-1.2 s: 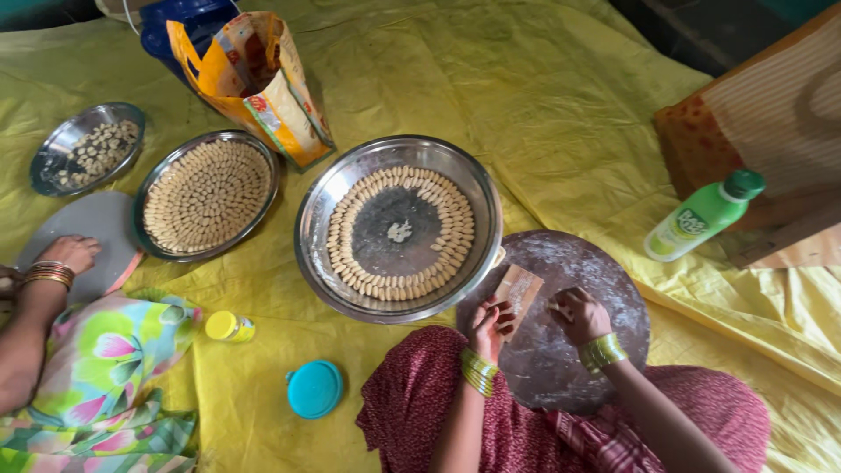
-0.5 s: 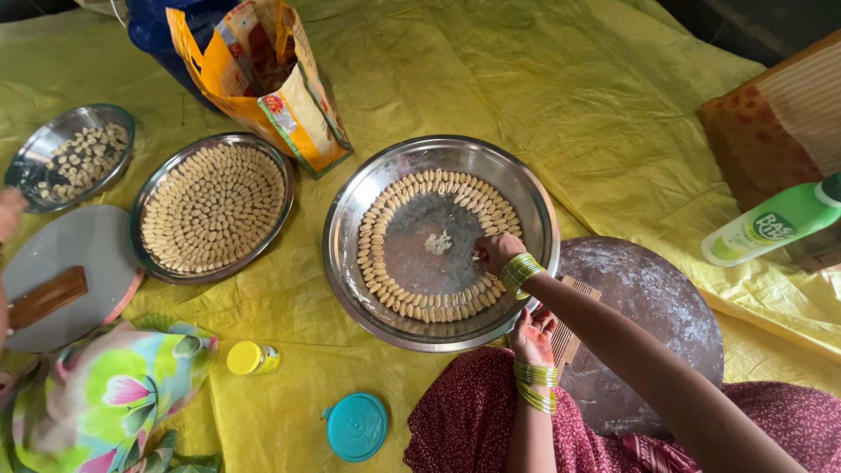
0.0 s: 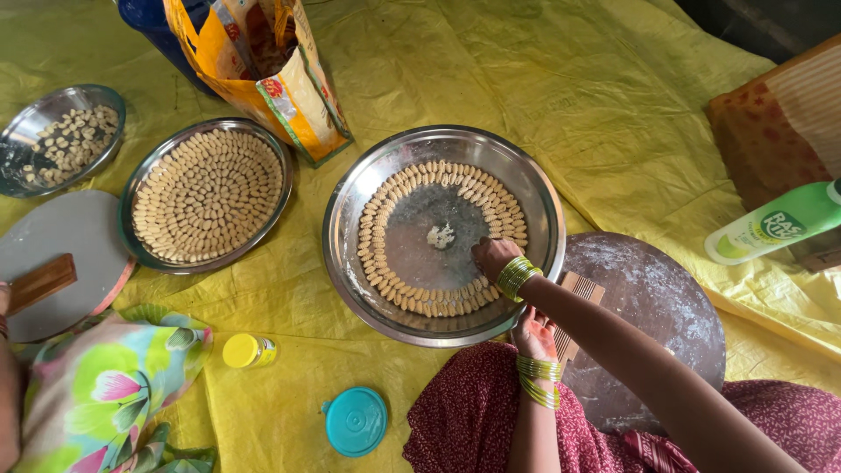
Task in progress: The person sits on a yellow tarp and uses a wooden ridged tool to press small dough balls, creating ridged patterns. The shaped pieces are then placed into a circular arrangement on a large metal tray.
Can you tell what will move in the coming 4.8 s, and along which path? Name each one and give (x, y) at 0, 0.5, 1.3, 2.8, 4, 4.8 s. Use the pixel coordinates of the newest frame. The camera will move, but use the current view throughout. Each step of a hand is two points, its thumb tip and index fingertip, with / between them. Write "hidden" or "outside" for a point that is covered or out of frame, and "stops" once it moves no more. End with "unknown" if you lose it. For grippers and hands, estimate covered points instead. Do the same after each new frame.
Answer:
wooden ridged comb tool: (574, 313) (569, 326) (556, 295) (575, 309) (561, 308) (577, 310)
small dough piece: hidden hidden (638, 335) (483, 262) hidden hidden
small dough piece: hidden hidden (631, 341) hidden (633, 335) (493, 265)
right hand: (483, 259)/(481, 256) (554, 257)/(558, 253) (647, 336)/(632, 326) (483, 265)/(481, 253) (632, 342)/(631, 327) (493, 269)/(491, 257)

